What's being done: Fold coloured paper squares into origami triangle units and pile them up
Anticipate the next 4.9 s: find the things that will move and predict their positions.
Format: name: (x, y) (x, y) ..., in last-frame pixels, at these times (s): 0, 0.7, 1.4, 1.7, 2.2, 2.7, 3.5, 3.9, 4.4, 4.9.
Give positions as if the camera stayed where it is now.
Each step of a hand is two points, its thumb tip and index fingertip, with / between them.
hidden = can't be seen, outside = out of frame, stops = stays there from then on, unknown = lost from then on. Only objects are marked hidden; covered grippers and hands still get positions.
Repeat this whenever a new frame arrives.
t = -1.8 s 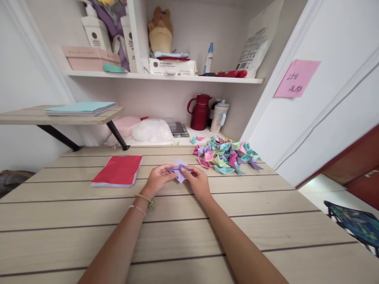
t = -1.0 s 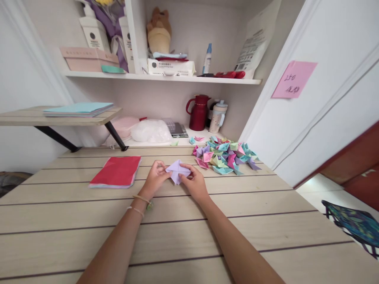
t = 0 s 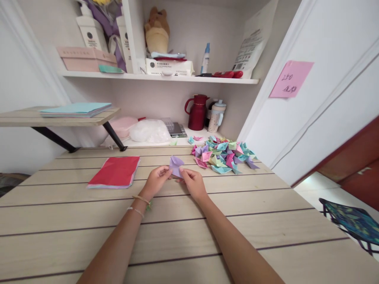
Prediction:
lavender origami paper: (176, 166) (176, 169) (175, 174) (175, 174) (177, 175) (182, 174) (177, 171) stops
left hand: (175, 173)/(175, 172) (175, 175)/(176, 174) (173, 171)/(175, 171) (173, 172)/(175, 170) (174, 171)/(172, 170) (179, 182)/(176, 173) (173, 170)/(175, 169) (173, 172)/(173, 172) (173, 173)/(172, 170) (175, 175)/(175, 168)
right hand: (181, 170)/(176, 174) (181, 172)/(176, 169) (181, 173)/(179, 167) (179, 175)/(178, 168) (183, 173)/(176, 167) (187, 178)/(178, 168) (182, 169)/(178, 167) (182, 169)/(180, 172) (179, 175)/(178, 171) (178, 175)/(178, 167)

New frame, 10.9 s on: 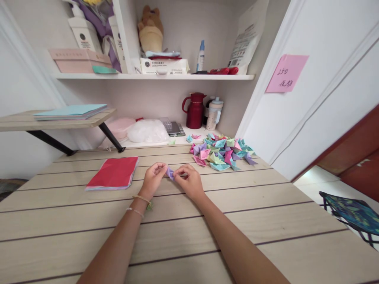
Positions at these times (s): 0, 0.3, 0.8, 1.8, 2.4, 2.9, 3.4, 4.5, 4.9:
lavender origami paper: (170, 174) (174, 170) (172, 172) (184, 154) hidden hidden hidden hidden hidden
red paper square: (114, 172) (114, 172) (114, 172) (114, 172) (114, 172) (110, 174) (132, 152) (173, 170) (170, 169)
left hand: (169, 168)/(168, 169) (173, 172)/(172, 164) (171, 173)/(167, 171) (167, 167)/(163, 160) (172, 173)/(172, 169) (171, 174)/(173, 173) (168, 168)/(172, 171) (161, 170)/(162, 167) (148, 161)/(156, 161)
right hand: (176, 175)/(174, 175) (181, 170)/(178, 171) (173, 176)/(173, 173) (194, 162)/(192, 160) (182, 171)/(180, 162) (121, 190)/(118, 181) (153, 156)/(150, 156) (188, 168)/(186, 164) (186, 171)/(181, 165)

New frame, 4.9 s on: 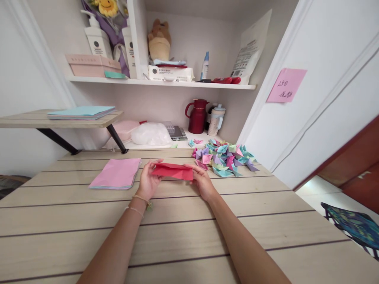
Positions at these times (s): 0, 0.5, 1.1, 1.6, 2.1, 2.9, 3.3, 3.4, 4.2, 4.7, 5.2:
red paper square: (174, 171) (176, 165) (171, 166) (172, 164) (177, 168) (178, 167) (176, 172) (177, 172) (179, 170) (178, 179) (175, 179)
left hand: (153, 162)/(161, 162) (170, 169)/(168, 170) (169, 170)/(167, 171) (176, 171)/(173, 178) (175, 174)/(174, 161) (176, 174)/(175, 164) (174, 171)/(172, 162) (173, 170)/(172, 163) (171, 169)/(173, 171) (174, 170)/(175, 168) (172, 170)/(171, 169)
right hand: (190, 174)/(185, 167) (187, 169)/(187, 166) (178, 180)/(177, 172) (181, 175)/(180, 169) (178, 180)/(183, 161) (183, 174)/(185, 166) (183, 173)/(179, 175) (183, 174)/(180, 174) (186, 171)/(184, 174) (185, 175)/(179, 169) (180, 177)/(178, 177)

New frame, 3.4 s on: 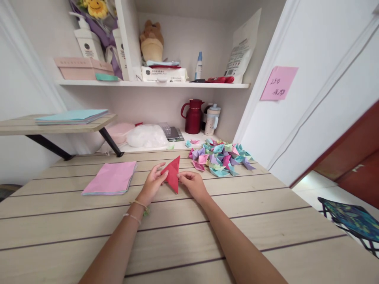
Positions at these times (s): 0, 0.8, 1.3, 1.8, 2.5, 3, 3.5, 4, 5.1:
red paper square: (172, 174) (174, 173) (174, 182) (170, 182) (177, 175) (168, 172) (172, 175) (170, 175) (172, 181)
left hand: (168, 173)/(167, 165) (167, 172)/(169, 174) (169, 173)/(171, 170) (167, 173)/(166, 172) (176, 184)/(171, 172) (171, 175)/(170, 173) (170, 173)/(170, 174) (172, 175)/(173, 170) (171, 174)/(171, 179)
right hand: (179, 176)/(176, 177) (182, 174)/(180, 176) (181, 178)/(175, 172) (175, 180)/(174, 180) (179, 175)/(180, 167) (177, 176)/(174, 176) (179, 175)/(175, 184) (176, 178)/(171, 178) (177, 181)/(173, 176)

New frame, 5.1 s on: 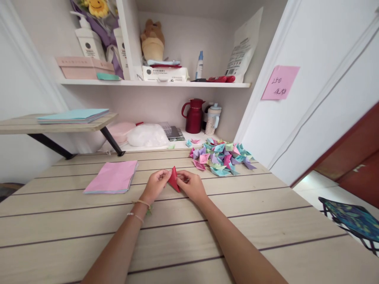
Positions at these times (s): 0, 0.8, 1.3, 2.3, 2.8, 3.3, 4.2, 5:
red paper square: (174, 179) (172, 175) (176, 173) (176, 171) (175, 172) (174, 171) (174, 179) (175, 176)
left hand: (173, 173)/(173, 178) (171, 172)/(168, 168) (173, 174)/(175, 172) (173, 174)/(172, 170) (173, 174)/(174, 177) (172, 171)/(171, 173) stops
right hand: (178, 179)/(174, 175) (178, 182)/(173, 177) (179, 174)/(179, 170) (179, 175)/(180, 168) (178, 177)/(179, 168) (180, 173)/(178, 171) (179, 176)/(177, 169) (179, 175)/(174, 181)

